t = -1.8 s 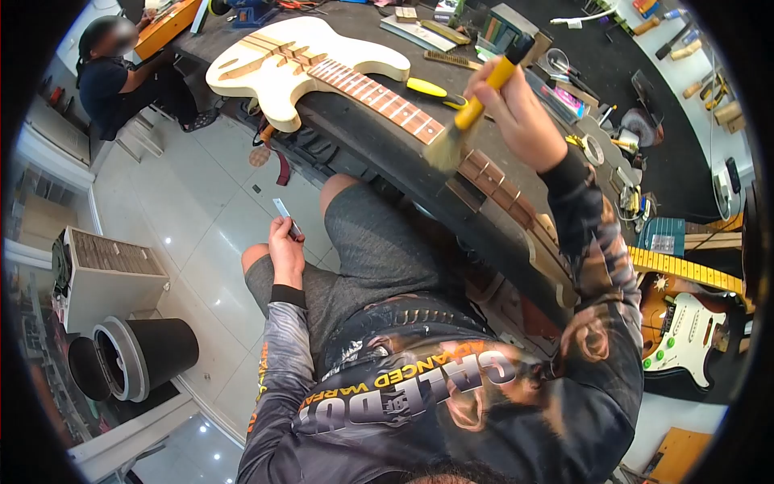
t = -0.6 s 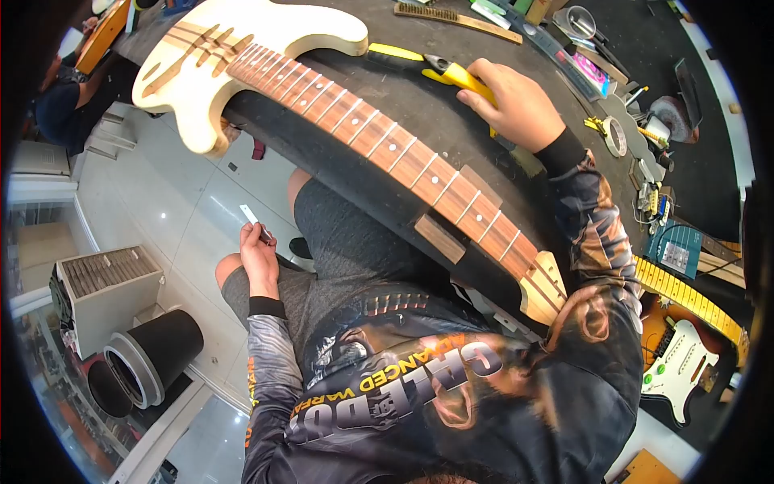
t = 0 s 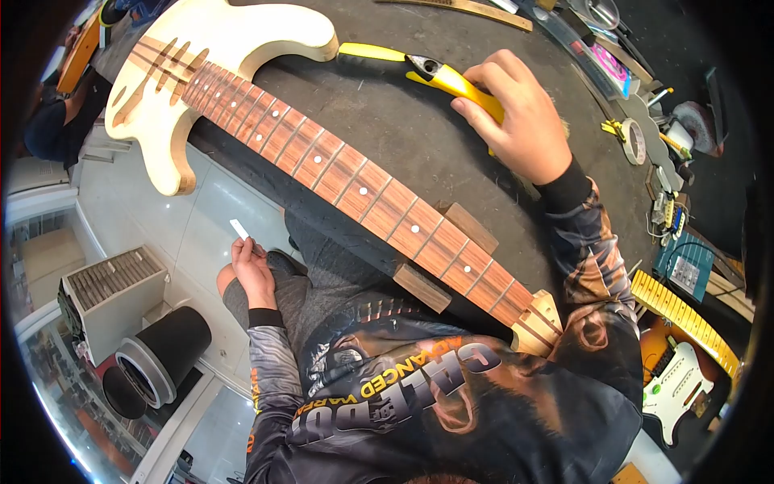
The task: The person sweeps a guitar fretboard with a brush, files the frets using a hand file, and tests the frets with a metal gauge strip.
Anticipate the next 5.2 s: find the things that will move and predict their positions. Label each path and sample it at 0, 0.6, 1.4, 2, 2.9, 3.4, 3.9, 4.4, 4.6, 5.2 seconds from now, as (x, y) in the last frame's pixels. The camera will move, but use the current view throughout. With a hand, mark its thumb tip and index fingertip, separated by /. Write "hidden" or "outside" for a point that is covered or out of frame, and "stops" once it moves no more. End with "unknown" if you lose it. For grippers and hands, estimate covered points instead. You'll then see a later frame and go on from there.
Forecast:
thin metal gauge strip: (243, 235) (190, 266) (433, 236) (446, 246) (303, 226) (268, 223) (282, 219) (441, 163) (492, 152) (463, 172)
hand file with yellow and black handle: (399, 57) (399, 57) (399, 57) (399, 57) (399, 57) (399, 57) (399, 57) (399, 57) (399, 57) (352, 101)
left hand: (246, 238)/(246, 238) (206, 278)/(202, 274) (422, 259)/(427, 253) (428, 261)/(436, 257) (294, 252)/(288, 258) (255, 253)/(253, 254) (269, 250)/(262, 251) (396, 186)/(398, 164) (458, 160)/(472, 131) (393, 75)/(413, 58)
right hand: (458, 103)/(473, 83) (492, 89)/(494, 52) (463, 228)/(462, 215) (469, 231)/(472, 220) (562, 365)/(539, 271) (523, 416)/(488, 408) (461, 406)/(464, 388) (457, 185)/(458, 141) (502, 166)/(511, 151) (492, 156)/(510, 75)

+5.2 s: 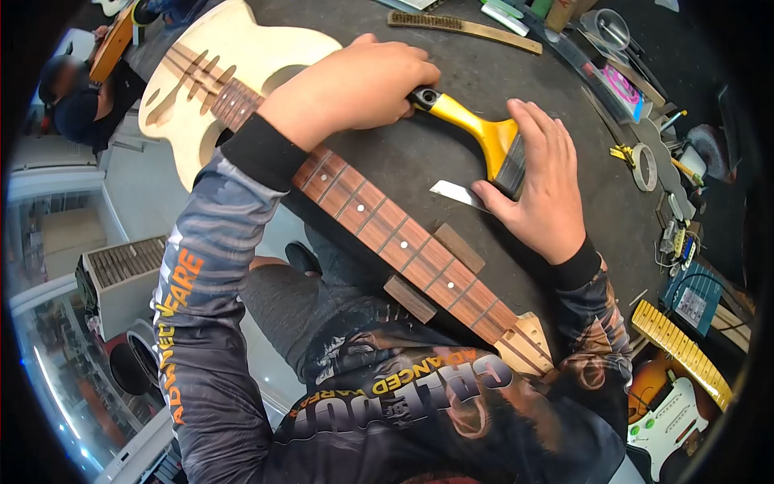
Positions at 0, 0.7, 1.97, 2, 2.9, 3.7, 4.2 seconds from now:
hand file with yellow and black handle: (354, 128) (275, 218) (338, 325) (337, 325) (357, 317) stops
left hand: (402, 100)/(421, 84) (246, 299)/(239, 210) (326, 378)/(329, 322) (327, 375)/(329, 319) (337, 367)/(344, 317) stops
right hand: (491, 180)/(506, 103) (503, 194)/(510, 139) (429, 297)/(400, 276) (429, 299)/(399, 277) (427, 303)/(388, 272) (425, 297)/(385, 269) (421, 295)/(384, 269)

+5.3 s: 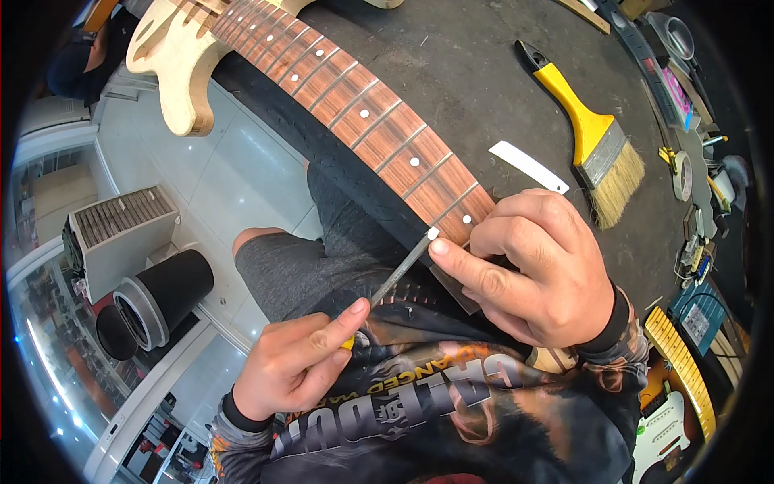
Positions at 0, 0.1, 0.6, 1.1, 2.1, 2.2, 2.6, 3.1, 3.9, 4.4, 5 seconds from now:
hand file with yellow and black handle: (379, 295) (379, 295) (383, 293) (383, 293) (394, 279) (389, 284) (390, 283) (395, 278) (409, 263) (409, 260) (253, 220)
right hand: (473, 284)/(436, 249) (472, 284)/(435, 248) (479, 287)/(431, 247) (482, 285)/(428, 244) (485, 289)/(442, 245) (487, 290)/(443, 241) (494, 290)/(444, 236) (493, 275)/(453, 228) (509, 254)/(472, 217) (506, 280)/(478, 245) (331, 396)/(342, 375)

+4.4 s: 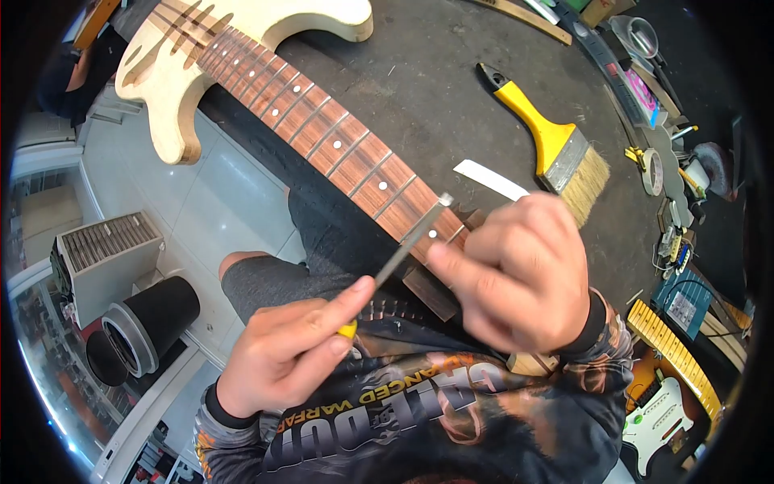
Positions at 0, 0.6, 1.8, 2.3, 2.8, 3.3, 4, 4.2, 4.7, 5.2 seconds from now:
hand file with yellow and black handle: (385, 273) (242, 244) (352, 309) (353, 307) (355, 305) (356, 304) (361, 301) (363, 299) (364, 294) (365, 292)
left hand: (341, 340)/(359, 274) (269, 321)/(224, 223) (327, 361)/(341, 319) unknown
right hand: (474, 285)/(443, 255) (322, 400)/(331, 378) (453, 292)/(424, 258) (453, 291)/(414, 254) (456, 294)/(406, 257) (457, 288)/(407, 254) stops

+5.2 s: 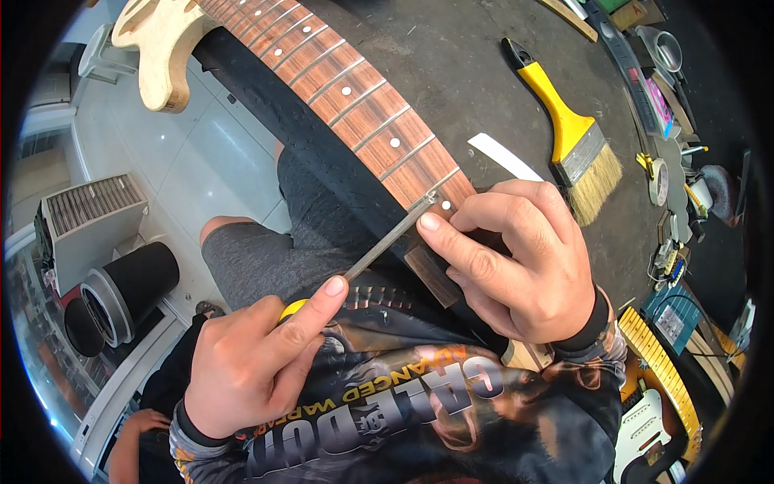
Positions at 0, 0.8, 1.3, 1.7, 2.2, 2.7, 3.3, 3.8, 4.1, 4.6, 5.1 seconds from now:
hand file with yellow and black handle: (358, 267) (366, 262) (369, 258) (372, 255) (401, 233) (333, 181) (331, 182) (346, 191) (351, 209) (425, 292) (355, 309)
left hand: (308, 344)/(338, 281) (307, 341)/(342, 273) (309, 336)/(347, 270) (311, 337)/(351, 268) (325, 317)/(367, 245) (308, 275)/(312, 191) (315, 273)/(310, 198) (331, 279)/(327, 205) (337, 294)/(339, 223) (369, 328)/(418, 297) (326, 365)/(351, 320)

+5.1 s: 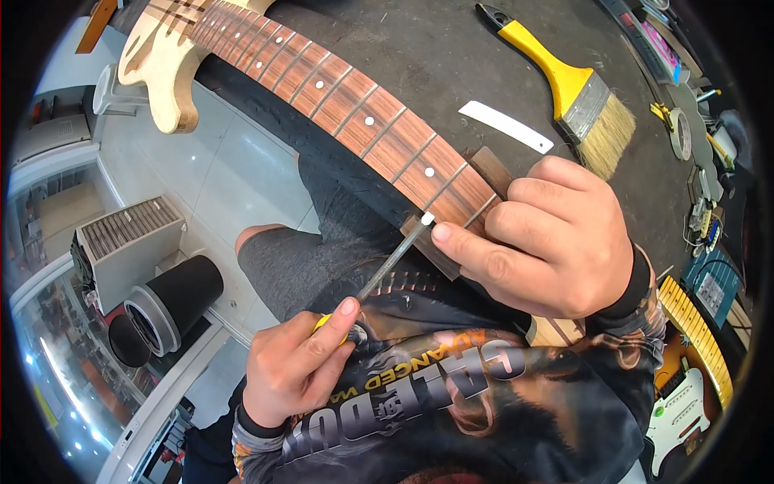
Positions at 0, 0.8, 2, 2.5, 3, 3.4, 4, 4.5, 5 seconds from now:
hand file with yellow and black handle: (368, 290) (374, 288) hidden (380, 282) (383, 278) (383, 278) (384, 275) (388, 268) (390, 266)
right hand: (483, 251)/(447, 227) (485, 248)/(435, 219) (482, 248)/(438, 217) (484, 248)/(440, 216) (485, 248)/(441, 214) (486, 248)/(443, 214) (494, 252)/(447, 213) (482, 246)/(457, 218) (482, 249)/(458, 213)

